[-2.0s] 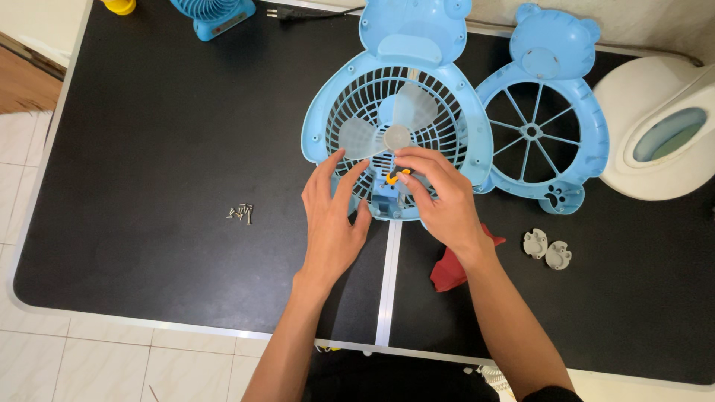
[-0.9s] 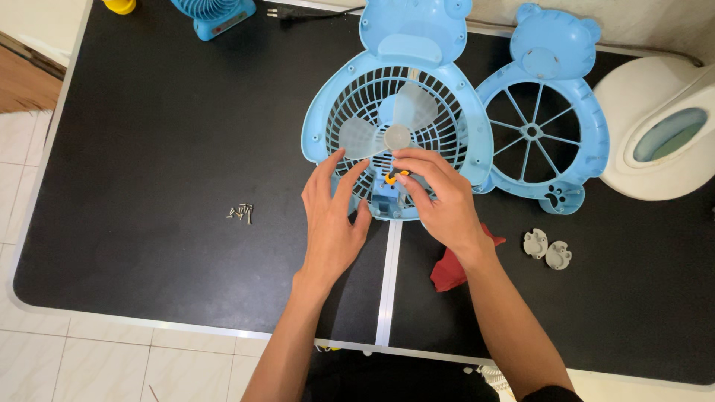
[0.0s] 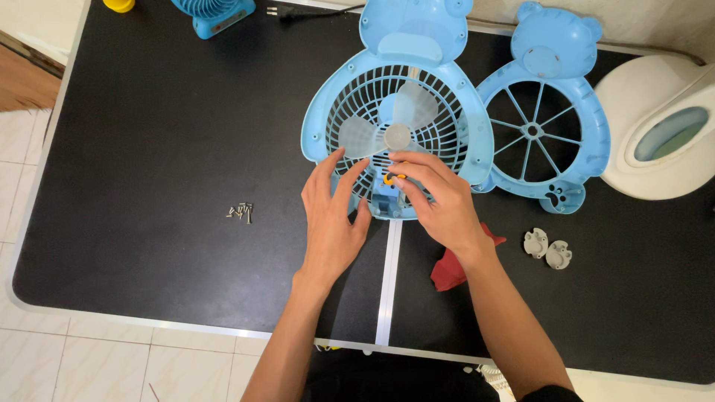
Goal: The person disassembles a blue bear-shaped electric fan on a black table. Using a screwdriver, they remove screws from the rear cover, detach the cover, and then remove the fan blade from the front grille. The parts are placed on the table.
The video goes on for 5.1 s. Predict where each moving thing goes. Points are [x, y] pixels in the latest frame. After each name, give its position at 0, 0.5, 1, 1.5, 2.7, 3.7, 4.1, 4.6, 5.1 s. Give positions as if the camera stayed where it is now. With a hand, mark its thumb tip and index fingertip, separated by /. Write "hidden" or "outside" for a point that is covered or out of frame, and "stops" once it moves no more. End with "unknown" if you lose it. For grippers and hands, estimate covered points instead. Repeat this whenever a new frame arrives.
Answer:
left hand: [364, 204]/[365, 163] [364, 204]/[365, 163] [365, 204]/[365, 163] [366, 208]/[345, 166] stops
right hand: [396, 181]/[394, 167] [396, 182]/[394, 166] [403, 177]/[399, 160] [397, 177]/[402, 155] [402, 174]/[407, 155] stops

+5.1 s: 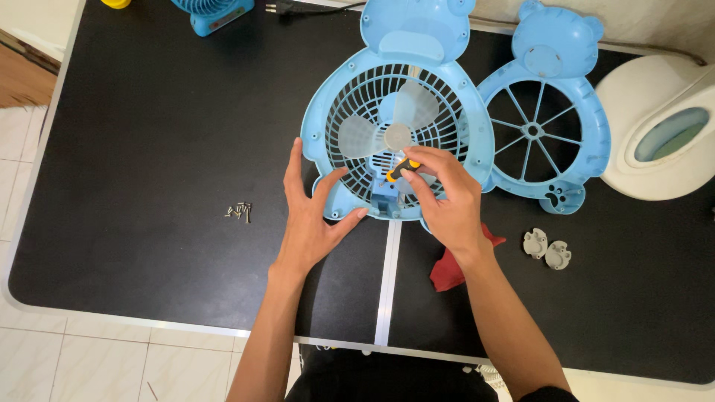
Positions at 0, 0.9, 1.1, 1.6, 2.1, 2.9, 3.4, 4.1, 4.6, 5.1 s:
small metal screw: hidden hidden hidden hidden hidden [378, 182] [376, 178] [368, 172] [356, 176] [245, 197]
left hand: [367, 213]/[347, 170] [368, 214]/[346, 171] [367, 214]/[345, 171] [368, 214]/[346, 171] [367, 214]/[346, 171] [364, 209]/[344, 167] [363, 206]/[345, 166] [372, 194]/[358, 155] [357, 183]/[358, 166] [248, 200]/[245, 193]
right hand: [406, 173]/[410, 151] [406, 173]/[410, 151] [406, 173]/[410, 151] [404, 174]/[409, 152] [405, 174]/[409, 152] [410, 168]/[414, 145] [414, 163]/[419, 139] [414, 161]/[427, 134] [416, 171]/[433, 145] [414, 168]/[422, 145]

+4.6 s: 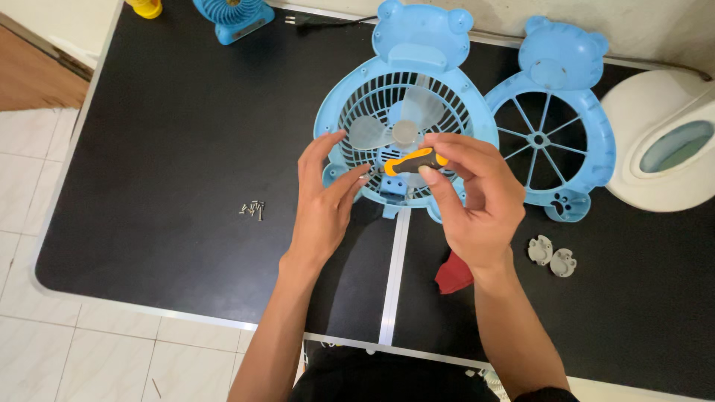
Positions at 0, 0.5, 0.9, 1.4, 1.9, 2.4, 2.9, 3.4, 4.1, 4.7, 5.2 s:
yellow and black screwdriver: [411, 163] [406, 168] [406, 172] [406, 173] [429, 163] [459, 222] [450, 234] [456, 228] [450, 234] stops
small metal screw: [366, 175] [259, 194] [242, 206] [245, 208] hidden hidden hidden hidden hidden hidden hidden
left hand: [367, 183]/[369, 166] [262, 196]/[259, 190] [242, 212]/[239, 206] [250, 214]/[240, 205] [263, 212]/[246, 197] [341, 190]/[341, 175] [397, 195]/[395, 182] [395, 196]/[394, 184] [356, 156]/[355, 147] [408, 193]/[393, 176] [407, 226]/[392, 166]
right hand: [424, 170]/[440, 145] [422, 169]/[430, 147] [422, 170]/[430, 149] [421, 170]/[427, 148] [449, 164]/[461, 143] [485, 218]/[486, 198] [468, 233]/[468, 218] [473, 224]/[478, 216] [509, 185]/[515, 185] [389, 150]/[404, 109] [391, 146]/[389, 113]

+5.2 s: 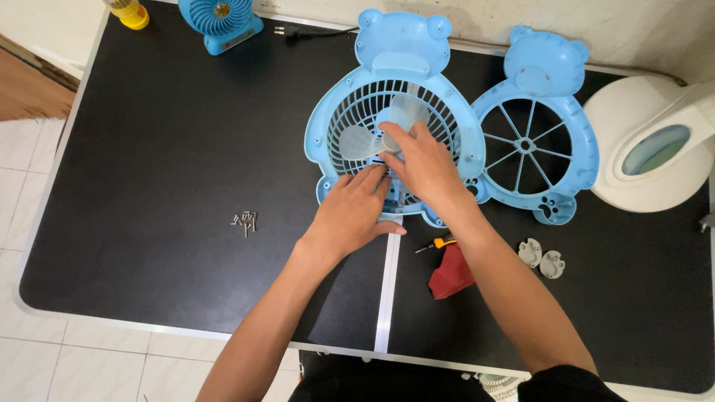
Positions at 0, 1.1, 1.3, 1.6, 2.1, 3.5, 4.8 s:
left hand: [400, 235]/[385, 176] [383, 224]/[387, 176] [383, 221]/[386, 175] stops

